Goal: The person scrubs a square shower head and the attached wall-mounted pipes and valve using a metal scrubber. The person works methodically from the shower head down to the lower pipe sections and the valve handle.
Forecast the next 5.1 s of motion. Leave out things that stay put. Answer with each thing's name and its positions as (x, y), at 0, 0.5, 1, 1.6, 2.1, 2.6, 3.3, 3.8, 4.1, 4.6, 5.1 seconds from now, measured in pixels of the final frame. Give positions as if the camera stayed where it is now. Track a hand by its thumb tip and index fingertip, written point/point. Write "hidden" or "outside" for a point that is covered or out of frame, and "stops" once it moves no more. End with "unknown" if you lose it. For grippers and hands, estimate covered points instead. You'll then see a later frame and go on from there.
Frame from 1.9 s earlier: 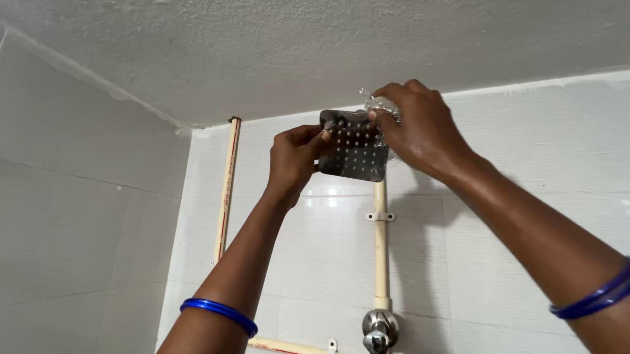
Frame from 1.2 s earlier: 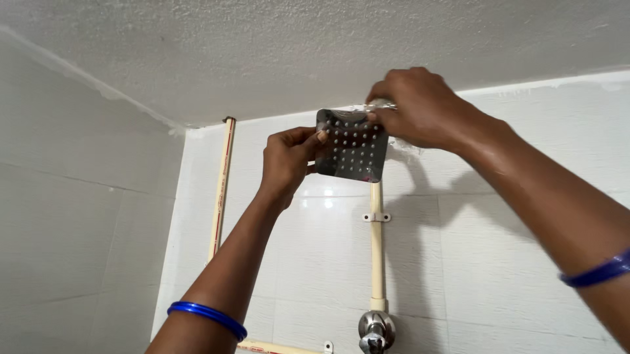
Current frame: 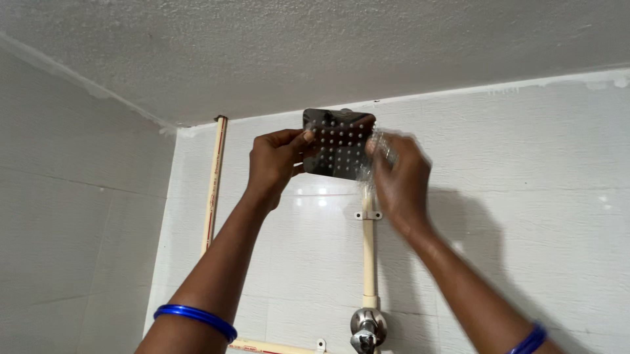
steel wool scrubber: (378, 157) (370, 190) (373, 184) (379, 161) (350, 231) (304, 135) (310, 105) (291, 134) (309, 189) (341, 191) (332, 193)
left hand: (310, 133)/(312, 135) (310, 133)/(312, 135) (309, 133)/(313, 136) (308, 135)/(311, 138) (332, 206)/(340, 213) (325, 136)/(288, 106) (315, 129)/(314, 98) (297, 139)/(291, 125) (305, 173)/(297, 169) (326, 182)/(334, 173) (323, 180)/(328, 172)
right hand: (372, 149)/(374, 141) (366, 175)/(369, 165) (365, 171)/(371, 162) (366, 157)/(371, 149) (354, 210)/(358, 205) (365, 125)/(361, 111) (362, 126)/(351, 120) stops

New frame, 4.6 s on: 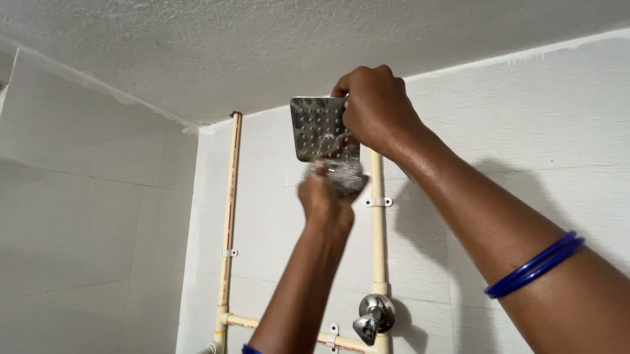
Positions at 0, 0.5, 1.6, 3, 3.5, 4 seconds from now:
steel wool scrubber: (338, 175) (329, 177) (283, 111) (298, 159) (314, 142) (307, 146)
left hand: (321, 166)/(331, 157) (318, 164)/(325, 156) (292, 118)/(283, 104) (304, 165)/(296, 147) (319, 153)/(309, 132) (316, 153)/(306, 133)

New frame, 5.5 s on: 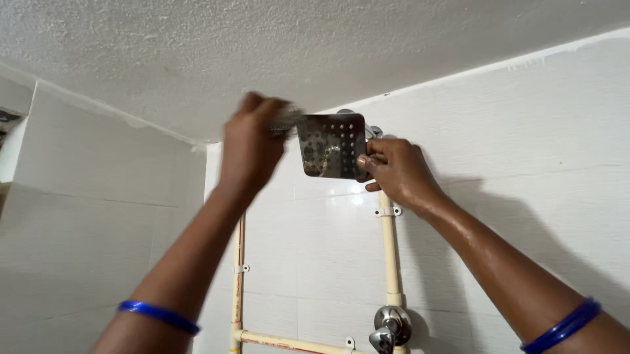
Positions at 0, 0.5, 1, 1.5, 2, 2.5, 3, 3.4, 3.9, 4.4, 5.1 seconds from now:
steel wool scrubber: (283, 120) (288, 139) (306, 155) (347, 235) (394, 130) (387, 128) (402, 140) (349, 103) (344, 102) (361, 134) (368, 134)
left hand: (286, 125)/(288, 105) (296, 149)/(291, 125) (308, 172)/(300, 151) (348, 228)/(360, 233) (343, 124)/(338, 103) (349, 113)/(347, 121) (359, 119)/(352, 116) (357, 135)/(344, 110) (359, 138)/(336, 95) (350, 147)/(334, 106) (354, 143)/(341, 118)
right hand: (362, 166)/(363, 162) (361, 165)/(360, 162) (363, 164)/(363, 164) (341, 272)/(340, 205) (374, 148)/(378, 123) (372, 145)/(372, 123) (385, 149)/(397, 125) (346, 103)/(338, 82) (341, 138)/(341, 101) (351, 146)/(329, 112) (365, 144)/(364, 123)

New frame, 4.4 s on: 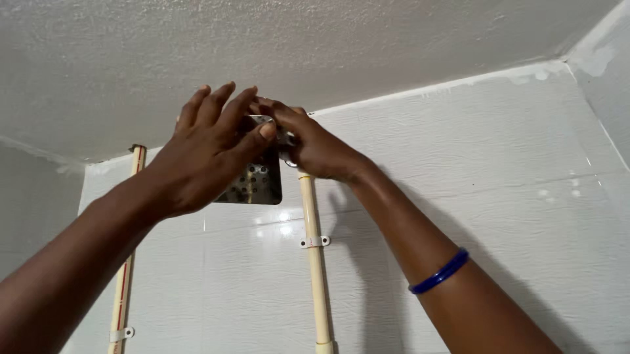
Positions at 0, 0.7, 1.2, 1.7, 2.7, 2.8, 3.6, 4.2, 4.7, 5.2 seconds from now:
steel wool scrubber: (283, 134) (293, 145) hidden hidden hidden (313, 150) (281, 194) (297, 187) (336, 178) (355, 150)
left hand: (268, 135)/(248, 89) (274, 133)/(258, 107) (270, 138)/(250, 114) (272, 139)/(250, 115) (317, 271)/(301, 273) (322, 269)/(312, 275) (322, 268)/(312, 267) stops
right hand: (270, 148)/(242, 101) (289, 158)/(288, 132) (276, 190)/(276, 179) (303, 191)/(302, 193) (307, 162)/(302, 148) (317, 169)/(303, 156) (304, 194)/(278, 186) (314, 185)/(286, 182) (353, 192)/(336, 175) (364, 156)/(352, 143)

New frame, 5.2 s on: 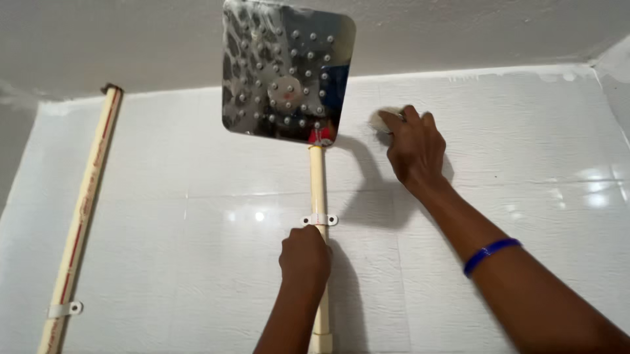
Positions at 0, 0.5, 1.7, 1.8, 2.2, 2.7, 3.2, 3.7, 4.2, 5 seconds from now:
steel wool scrubber: (386, 122) hidden hidden hidden hidden (307, 157) (308, 155) (308, 153) hidden hidden
right hand: (395, 130)/(384, 114) (333, 114)/(332, 99) (273, 154)/(262, 140) (272, 150)/(258, 136) (242, 158)/(234, 141) (314, 161)/(309, 145) (322, 141)/(320, 127) (314, 166)/(309, 152) (311, 154)/(307, 141) (310, 156)/(293, 142)

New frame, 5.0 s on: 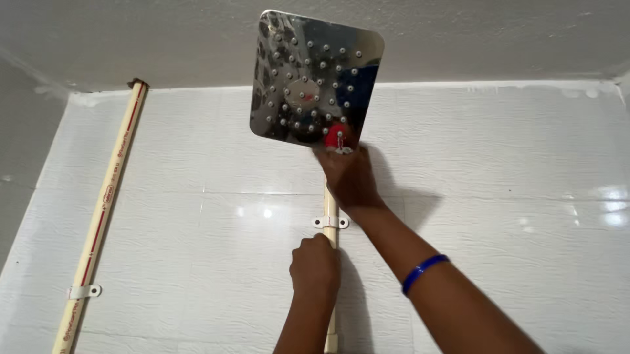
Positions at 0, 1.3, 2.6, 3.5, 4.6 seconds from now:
steel wool scrubber: hidden (325, 169) (318, 259) (323, 231) (316, 347)
left hand: (334, 253)/(325, 255) (342, 255)/(327, 259) (318, 327)/(308, 331) (326, 345)/(313, 342) outside
right hand: (328, 158)/(312, 144) (323, 184)/(320, 181) (324, 280)/(316, 274) (320, 244)/(325, 240) (325, 353)/outside

